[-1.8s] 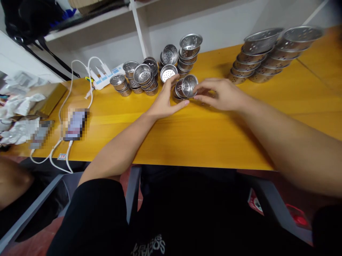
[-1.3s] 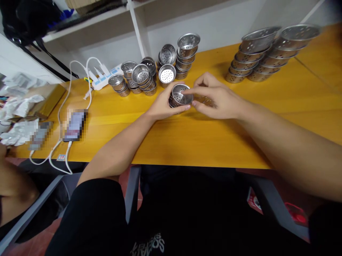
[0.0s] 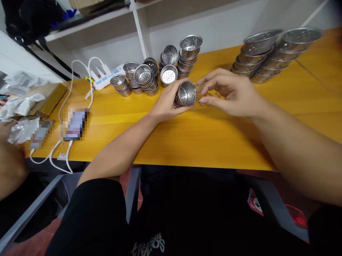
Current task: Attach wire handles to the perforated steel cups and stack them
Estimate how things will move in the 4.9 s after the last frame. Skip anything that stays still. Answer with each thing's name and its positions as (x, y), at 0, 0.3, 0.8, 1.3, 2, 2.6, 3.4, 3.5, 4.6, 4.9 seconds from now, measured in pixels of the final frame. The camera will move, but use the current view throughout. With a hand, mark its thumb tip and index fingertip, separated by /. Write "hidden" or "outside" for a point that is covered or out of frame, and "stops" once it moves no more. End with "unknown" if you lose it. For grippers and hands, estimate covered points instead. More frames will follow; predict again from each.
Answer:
perforated steel cup: (186, 93) (179, 87) (183, 86) (199, 76) (183, 97) stops
perforated steel cup: (179, 100) (180, 101) (180, 102) (181, 98) (181, 91) (190, 94) (188, 95) (186, 95) (179, 85) (181, 87)
left hand: (192, 107)/(190, 80) (183, 99)/(176, 71) (185, 100)/(179, 71) (186, 113)/(179, 76) (190, 101)/(182, 71) (188, 107)/(191, 83) (191, 109)/(192, 82) (189, 108)/(190, 81) (179, 97)/(172, 75) (180, 97)/(175, 78)
right hand: (198, 102)/(196, 97) (198, 99)/(205, 94) (193, 99)/(191, 81) (200, 83)/(199, 82) (194, 95)/(183, 84) (191, 110)/(189, 106) (190, 107)/(192, 103) (191, 109)/(194, 103) (190, 103)/(184, 92) (190, 101)/(184, 87)

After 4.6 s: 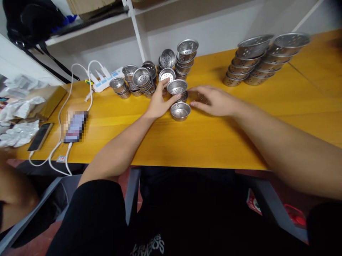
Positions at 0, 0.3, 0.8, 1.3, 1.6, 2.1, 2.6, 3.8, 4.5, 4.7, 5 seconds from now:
perforated steel cup: (177, 87) (179, 89) (179, 91) (178, 96) stops
perforated steel cup: (181, 111) (181, 111) (181, 111) (181, 111) (183, 100) (186, 92) (185, 94) (172, 82) (178, 85) stops
left hand: (178, 99)/(171, 77) (179, 99)/(174, 81) (180, 100)/(176, 86) (174, 91)/(173, 79) (171, 95)/(179, 80) (187, 109)/(187, 80) (186, 109)/(187, 82) (176, 91)/(162, 68) (179, 95)/(173, 76) (179, 98)/(172, 78) (177, 96)/(175, 80)
right hand: (188, 105)/(182, 94) (189, 103)/(182, 90) (191, 101)/(181, 92) (192, 117)/(185, 112) (188, 113)/(183, 112) (190, 112)/(182, 104) (190, 108)/(185, 99) (192, 103)/(193, 98) (188, 108)/(184, 79) (188, 109)/(182, 84) (189, 109)/(181, 85)

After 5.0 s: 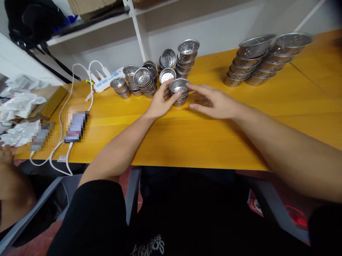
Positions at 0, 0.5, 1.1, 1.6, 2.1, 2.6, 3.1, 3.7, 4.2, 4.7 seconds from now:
perforated steel cup: (180, 102) (180, 102) (185, 98) (209, 80) (209, 83) stops
perforated steel cup: (180, 97) (180, 97) (186, 93) (212, 73) (211, 76) stops
perforated steel cup: (179, 87) (179, 86) (189, 84) (217, 64) (215, 67) stops
perforated steel cup: (167, 76) (167, 76) (167, 76) (167, 76) (167, 76) (166, 80) (167, 83) (175, 77) (191, 88) (184, 97)
left hand: (178, 96)/(175, 79) (181, 93)/(176, 76) (185, 102)/(179, 81) (177, 102)/(173, 88) (172, 103)/(172, 89) (171, 101)/(173, 92) (171, 95)/(174, 89) (179, 96)/(182, 87) (186, 100)/(186, 83) (180, 110)/(188, 86)
right hand: (189, 109)/(182, 85) (185, 109)/(179, 86) (186, 105)/(184, 85) (204, 85)/(214, 72) (207, 84)/(213, 73) (206, 94)/(218, 67) (211, 85)/(213, 67) (197, 92)/(200, 76) (194, 100)/(190, 96) (186, 112)/(187, 107)

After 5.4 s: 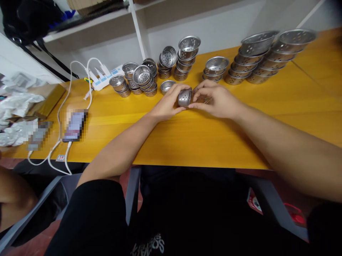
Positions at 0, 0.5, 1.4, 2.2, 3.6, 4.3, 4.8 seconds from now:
perforated steel cup: (167, 87) (167, 87) (167, 87) (171, 90) (181, 93) (185, 92) (177, 87)
left hand: (184, 108)/(189, 88) (183, 109)/(190, 89) (185, 101)/(181, 87) (168, 100)/(169, 95) (189, 103)/(185, 81) (191, 101)/(191, 82) (185, 96)/(175, 76)
right hand: (187, 108)/(192, 104) (188, 107)/(193, 106) (198, 103)/(201, 103) (197, 99)/(198, 100) (183, 108)/(180, 103) (189, 101)/(183, 92) (196, 95)/(200, 94)

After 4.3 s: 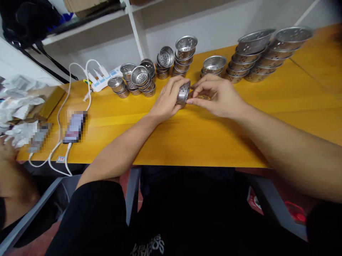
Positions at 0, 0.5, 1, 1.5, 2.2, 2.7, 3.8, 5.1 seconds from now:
perforated steel cup: (183, 92) (175, 87) (180, 92) stops
perforated steel cup: (139, 75) (139, 75) (139, 75) (139, 75) (139, 75) (139, 75) (141, 74) (183, 74)
left hand: (190, 101)/(189, 82) (183, 96)/(174, 77) (184, 102)/(177, 86) (181, 104)/(177, 85) (183, 102)/(180, 87) (173, 90)/(170, 70) (155, 81)/(148, 79) (184, 94)/(186, 91)
right hand: (187, 101)/(181, 92) (195, 95)/(199, 94) (191, 100)/(190, 91) (189, 101)/(183, 97) (189, 101)/(185, 96) (189, 106)/(183, 90) (189, 105)/(184, 94) (189, 104)/(191, 61)

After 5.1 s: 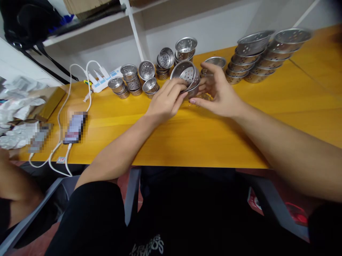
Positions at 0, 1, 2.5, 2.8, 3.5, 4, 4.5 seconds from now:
perforated steel cup: (179, 92) (179, 92) (179, 92) (179, 92) (179, 92) (185, 97) (186, 97)
perforated steel cup: (183, 75) (184, 87) (187, 90) (182, 86) (166, 91) stops
perforated steel cup: (192, 87) (182, 98) hidden hidden (182, 88) (186, 89) (185, 90)
left hand: (184, 95)/(186, 92) (186, 103)/(177, 71) (184, 98)/(192, 83) (182, 97)/(185, 77) (168, 86)/(168, 85) (173, 89)/(171, 90) (170, 91)/(169, 86)
right hand: (189, 105)/(190, 63) (186, 109)/(184, 86) (189, 104)/(183, 92) (194, 95)/(189, 86) (185, 106)/(182, 84) (186, 99)/(186, 99) (183, 102)/(183, 92)

